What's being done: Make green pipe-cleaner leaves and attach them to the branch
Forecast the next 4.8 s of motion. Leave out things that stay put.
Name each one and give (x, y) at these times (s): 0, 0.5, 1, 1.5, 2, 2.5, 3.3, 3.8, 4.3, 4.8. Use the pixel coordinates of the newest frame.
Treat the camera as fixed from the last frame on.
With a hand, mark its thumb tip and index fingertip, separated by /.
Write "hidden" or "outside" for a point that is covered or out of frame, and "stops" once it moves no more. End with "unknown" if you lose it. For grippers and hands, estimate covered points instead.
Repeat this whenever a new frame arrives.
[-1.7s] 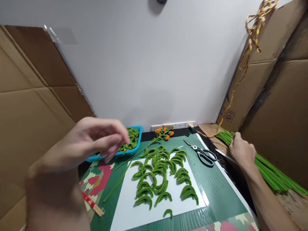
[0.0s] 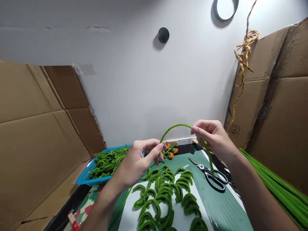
long green pipe cleaner: (192, 128) (188, 121) (188, 124) (187, 125) (184, 129) (182, 130) (186, 151) stops
left hand: (166, 144)/(164, 159) (186, 161)/(185, 174) (200, 175)/(196, 181) (200, 178)/(196, 184) (206, 184)/(202, 189) (210, 187)/(203, 193) (201, 179)/(200, 184) (204, 168)/(204, 173) (208, 170)/(207, 173) (210, 175)/(209, 183)
right hand: (189, 129)/(192, 136) (190, 122)/(190, 127) (187, 124)/(189, 128) (186, 125)/(187, 129) (184, 127)/(186, 134) (185, 125)/(175, 138) (180, 128)/(175, 132) (180, 128)/(177, 134) stops

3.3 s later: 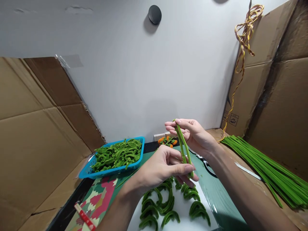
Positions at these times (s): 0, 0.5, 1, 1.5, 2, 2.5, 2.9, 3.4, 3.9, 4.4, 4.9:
long green pipe cleaner: (182, 142) (184, 141) (183, 143) (183, 143) (179, 142) (183, 142) (185, 145) (186, 146) (190, 152) (197, 153) (188, 152)
left hand: (197, 169)/(196, 173) (200, 158)/(201, 162) (203, 159)/(203, 163) (205, 165)/(205, 172) (198, 162)/(197, 169) (200, 168)/(199, 174) (205, 180)/(202, 181) (206, 182)/(203, 184) (211, 187)/(205, 187) (230, 203)/(221, 203) (215, 199)/(210, 197)
right hand: (175, 119)/(170, 125) (175, 119)/(172, 126) (173, 120)/(170, 127) (173, 120)/(171, 127) (173, 122)/(169, 123) (176, 116)/(174, 124) (176, 117)/(174, 121) (179, 115)/(179, 131) (178, 125)/(189, 139) (183, 126)/(187, 138) (179, 126)/(177, 128)

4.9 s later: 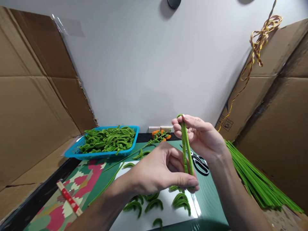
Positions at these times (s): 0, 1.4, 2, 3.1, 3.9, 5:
long green pipe cleaner: (186, 145) (179, 145) (178, 145) (176, 143) (182, 145) (179, 146)
left hand: (206, 191)/(200, 189) (192, 185)/(189, 181) (193, 167)/(190, 168) (190, 168)/(188, 163) (187, 141)/(192, 145) (183, 138)/(183, 156)
right hand: (183, 118)/(179, 120) (176, 117)/(173, 120) (176, 117)/(175, 119) (180, 112)/(174, 115) (186, 111)/(182, 114) (182, 112)/(179, 114)

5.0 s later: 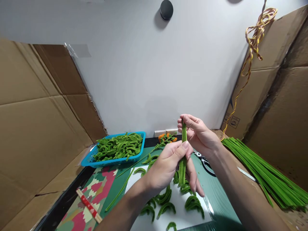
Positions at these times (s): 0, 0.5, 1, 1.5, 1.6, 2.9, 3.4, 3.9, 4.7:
long green pipe cleaner: (184, 148) (184, 147) (189, 146) (192, 146) (192, 147) (189, 142) (190, 142) stops
left hand: (187, 140)/(189, 158) (186, 141)/(188, 158) (193, 146)/(191, 168) (203, 155)/(195, 182) (203, 154)/(201, 187) (201, 148)/(203, 170) (197, 150)/(202, 177) (197, 151)/(200, 183) (199, 153)/(202, 183)
right hand: (183, 115)/(181, 118) (185, 114)/(181, 118) (187, 112)/(183, 115) (188, 111)/(184, 116) (188, 112)/(183, 116) (187, 113)/(185, 118) (194, 107)/(186, 115) (199, 106)/(189, 116) (191, 108)/(188, 116)

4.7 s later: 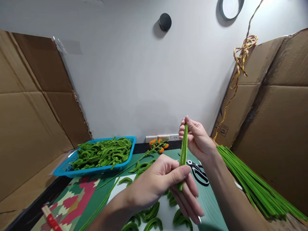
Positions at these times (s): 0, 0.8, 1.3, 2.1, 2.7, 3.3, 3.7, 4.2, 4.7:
long green pipe cleaner: (184, 154) (164, 152) (183, 125) (170, 134) (165, 136) (162, 137) (161, 135) (160, 140) (164, 145)
left hand: (191, 164)/(194, 198) (169, 146)/(172, 187) (154, 129)/(166, 130) (162, 132)/(164, 136) (164, 135)/(162, 138) (159, 133)/(157, 141) (160, 136)/(160, 139) (162, 141)/(160, 145) (167, 147)/(163, 151)
right hand: (185, 116)/(182, 124) (171, 139)/(162, 142) (174, 128)/(171, 128) (169, 132)/(170, 132) (167, 136)/(167, 135) (169, 139)/(166, 139) (163, 136)/(162, 140) (166, 147)/(159, 149) (166, 146)/(167, 153)

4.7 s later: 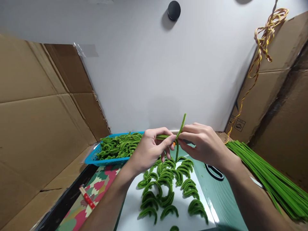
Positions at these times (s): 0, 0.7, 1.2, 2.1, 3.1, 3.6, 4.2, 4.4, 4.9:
long green pipe cleaner: (177, 137) (178, 137) (179, 138) (175, 134) (173, 133) (174, 136) (175, 135) (176, 134) (184, 131)
left hand: (180, 139)/(176, 143) (182, 136)/(176, 142) (182, 138)/(178, 142) (178, 135)/(174, 137) (173, 133)/(171, 137) (174, 138)/(174, 140) (178, 135)/(174, 138) (175, 132)/(172, 138) (173, 132)/(165, 138)
right hand: (179, 138)/(180, 145) (181, 139)/(178, 145) (181, 139)/(181, 146) (184, 137)/(178, 137) (185, 137)/(175, 136) (178, 137)/(176, 142) (177, 136)/(179, 143) (178, 135)/(181, 141) (175, 132)/(179, 139)

